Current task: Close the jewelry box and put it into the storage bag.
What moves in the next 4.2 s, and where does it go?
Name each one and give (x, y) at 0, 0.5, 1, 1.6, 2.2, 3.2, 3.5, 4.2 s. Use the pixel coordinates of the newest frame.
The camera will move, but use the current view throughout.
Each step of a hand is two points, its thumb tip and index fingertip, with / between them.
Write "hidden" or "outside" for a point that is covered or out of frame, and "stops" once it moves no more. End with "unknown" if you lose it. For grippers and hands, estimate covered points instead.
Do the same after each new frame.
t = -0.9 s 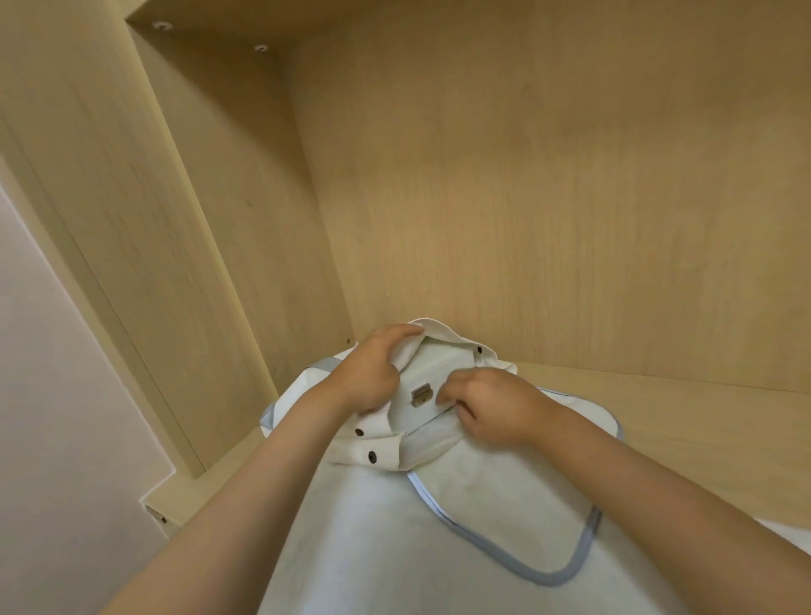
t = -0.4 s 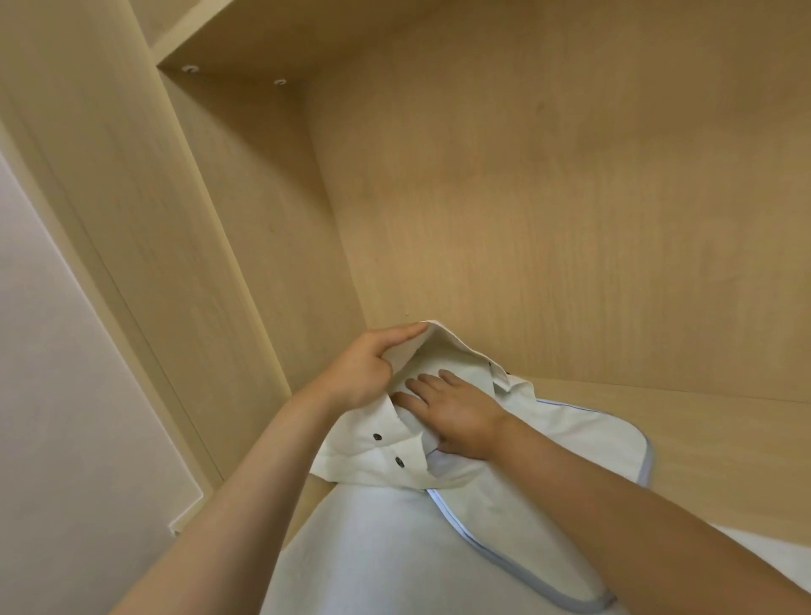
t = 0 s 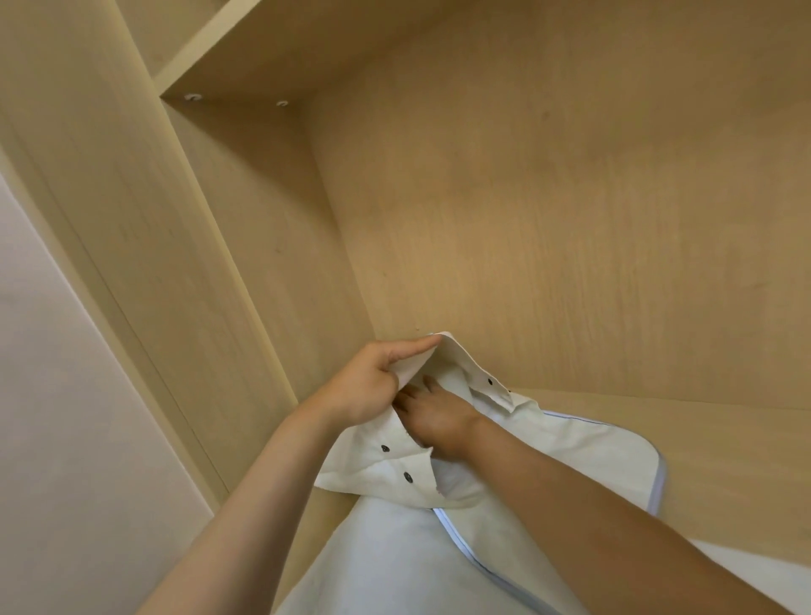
white canvas storage bag with gray trim: (405, 437) (405, 443) (423, 437) (436, 453) (419, 455) (399, 440) stops
white jewelry box with metal clasp: (438, 402) (434, 419) hidden hidden hidden hidden hidden hidden
left hand: (375, 383)/(437, 337) (429, 406)/(449, 355) (452, 467)/(450, 416) (607, 523)/(587, 461) (437, 409)/(440, 391) (420, 393)/(420, 385) (410, 391)/(413, 381) (407, 389)/(415, 381)
right hand: (423, 437)/(386, 401) (477, 395)/(477, 367) (509, 436)/(472, 423) (645, 508)/(597, 485) (550, 427)/(525, 417) (455, 402)/(446, 405) (446, 388)/(441, 395) (434, 396)/(428, 398)

